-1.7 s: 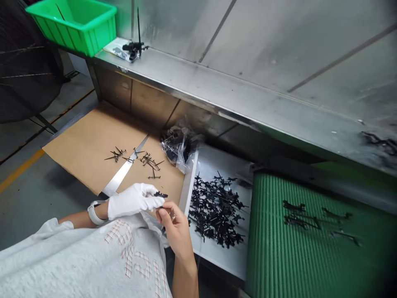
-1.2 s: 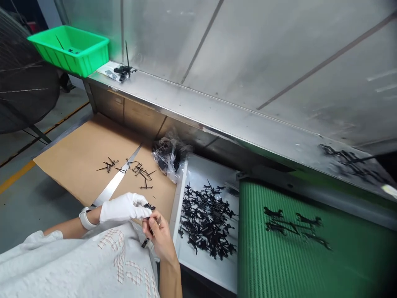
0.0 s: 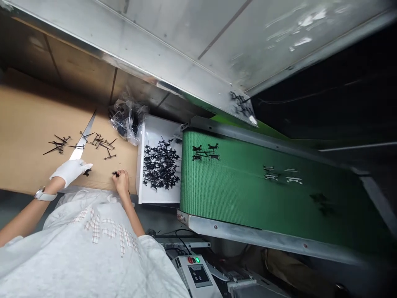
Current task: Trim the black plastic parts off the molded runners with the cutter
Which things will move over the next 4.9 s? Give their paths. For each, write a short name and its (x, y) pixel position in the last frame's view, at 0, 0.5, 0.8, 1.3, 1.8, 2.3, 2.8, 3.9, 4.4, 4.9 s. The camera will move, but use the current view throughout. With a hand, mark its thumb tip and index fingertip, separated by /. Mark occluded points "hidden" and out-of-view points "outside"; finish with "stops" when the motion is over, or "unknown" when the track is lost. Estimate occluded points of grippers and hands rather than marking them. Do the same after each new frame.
metal cutter knife: hidden hidden hidden hidden hidden hidden hidden (126, 195) (126, 196) (131, 173)
small black plastic part: (115, 174) (114, 173) (117, 178) (115, 184) (113, 195) (113, 200) hidden (113, 197) (111, 195) hidden
left hand: (93, 166)/(84, 173) (116, 167)/(105, 179) (120, 173)/(108, 186) (119, 181)/(106, 198) (114, 191)/(98, 211) (108, 197)/(96, 217) unknown
right hand: (113, 173)/(117, 170) (111, 175)/(110, 171) (118, 182)/(116, 175) (115, 194)/(111, 164) (111, 202)/(101, 177) (111, 211)/(101, 181) (111, 209)/(99, 184) (113, 198)/(106, 176) (104, 199)/(110, 187) (117, 170)/(120, 168)

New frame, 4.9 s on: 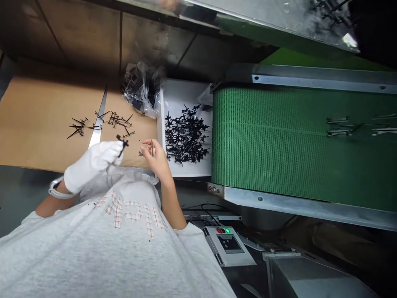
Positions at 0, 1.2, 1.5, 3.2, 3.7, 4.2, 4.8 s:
metal cutter knife: (153, 150) (138, 159) (150, 158) (138, 170) (151, 165) (141, 167) hidden
small black plastic part: hidden (126, 153) (127, 153) hidden (124, 157) (132, 160) (113, 152)
right hand: (138, 147)/(140, 146) (131, 155)/(126, 155) (142, 165)/(136, 139) (132, 178)/(120, 148) (144, 167)/(136, 146) (128, 155)/(124, 153) (178, 149)/(184, 147)

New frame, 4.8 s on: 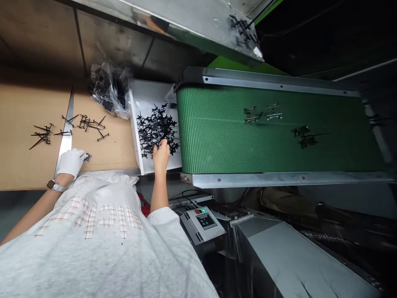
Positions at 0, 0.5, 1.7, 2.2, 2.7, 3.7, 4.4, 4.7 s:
metal cutter knife: hidden hidden (170, 152) (172, 165) (145, 161) (144, 173) (143, 175) (148, 174)
black molded runner with parts: hidden hidden hidden hidden (130, 163) hidden hidden (102, 187)
left hand: (86, 156)/(85, 158) (83, 147)/(82, 147) (129, 148)/(133, 141) (153, 149)/(153, 149) (144, 157)/(131, 164) unknown
right hand: (153, 146)/(158, 143) (157, 146)/(161, 144) (168, 148)/(166, 151) (168, 148)/(167, 153) (146, 159)/(138, 156) (140, 174)/(125, 168) (138, 178)/(128, 169) (141, 179)/(142, 160)

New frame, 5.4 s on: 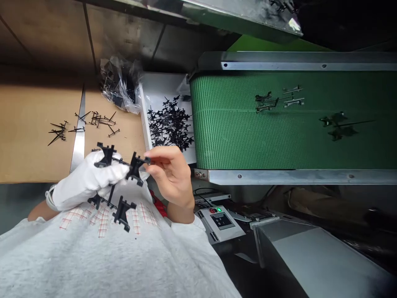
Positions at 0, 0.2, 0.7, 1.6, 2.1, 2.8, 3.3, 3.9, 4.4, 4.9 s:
metal cutter knife: (154, 164) (147, 184) (142, 184) (141, 182) (140, 183) (141, 166) (136, 142) (148, 145) (142, 149) (139, 150)
black molded runner with parts: (114, 184) (111, 172) (109, 170) (110, 169) (108, 157) (112, 157) (113, 135) (127, 146) (119, 150) (114, 149)
left hand: (137, 167)/(116, 175) (130, 154)/(111, 168) (132, 147)/(108, 163) (128, 148)/(113, 166) (122, 134)/(110, 153) (125, 131)/(114, 154) (102, 133)/(110, 124) (88, 134)/(104, 128) (118, 137)/(113, 146) (117, 136)/(120, 150)
right hand: (145, 172)/(142, 160) (139, 197)/(134, 179) (135, 196)/(126, 182) (133, 192)/(124, 181) (133, 200)/(125, 183) (136, 175)/(133, 161) (121, 139)/(118, 136) (133, 137)/(127, 144) (126, 142)/(125, 149) (125, 143)/(124, 149)

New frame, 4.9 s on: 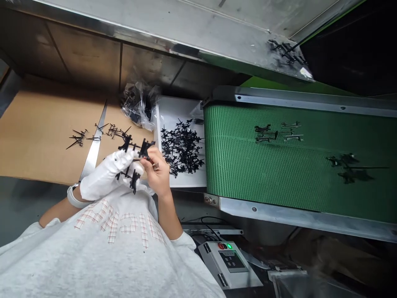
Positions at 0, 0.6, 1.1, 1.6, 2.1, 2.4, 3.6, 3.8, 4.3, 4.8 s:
metal cutter knife: (153, 166) (164, 166) (163, 172) (164, 171) (165, 180) (159, 181) (147, 186) stops
black molded runner with parts: (131, 161) (131, 172) (129, 175) (130, 175) (129, 172) (130, 171) (127, 165) (127, 166) (126, 163) (123, 157)
left hand: (137, 151)/(136, 163) (144, 169)/(132, 179) (138, 171)/(127, 179) (138, 171)/(129, 184) (138, 164)/(126, 178) (139, 163)/(131, 176) (141, 158)/(132, 164) (142, 158)/(131, 165) (143, 157)/(130, 165) (139, 146)/(128, 161)
right hand: (141, 157)/(138, 163) (157, 169)/(146, 152) (154, 175)/(143, 158) (156, 174)/(145, 164) (155, 184)/(159, 169) (144, 186)/(146, 175) (133, 191)/(132, 179) (133, 189)/(132, 181) (134, 190)/(132, 179) (135, 191)/(133, 176)

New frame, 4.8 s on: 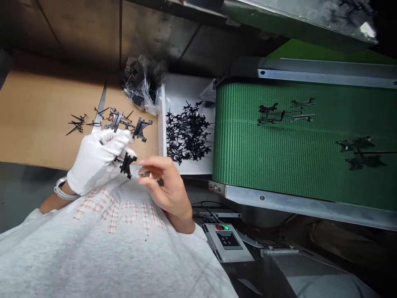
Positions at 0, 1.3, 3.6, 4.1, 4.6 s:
metal cutter knife: (146, 174) (141, 175) (161, 160) (148, 157) (142, 155)
black molded runner with parts: (122, 143) (124, 138) hidden (137, 143) (133, 145)
left hand: (140, 130)/(128, 148) (139, 128)/(128, 139) unknown
right hand: (136, 180)/(134, 164) (130, 179)/(128, 167) (154, 147)/(147, 148) (135, 147)/(137, 152) (128, 148)/(129, 151)

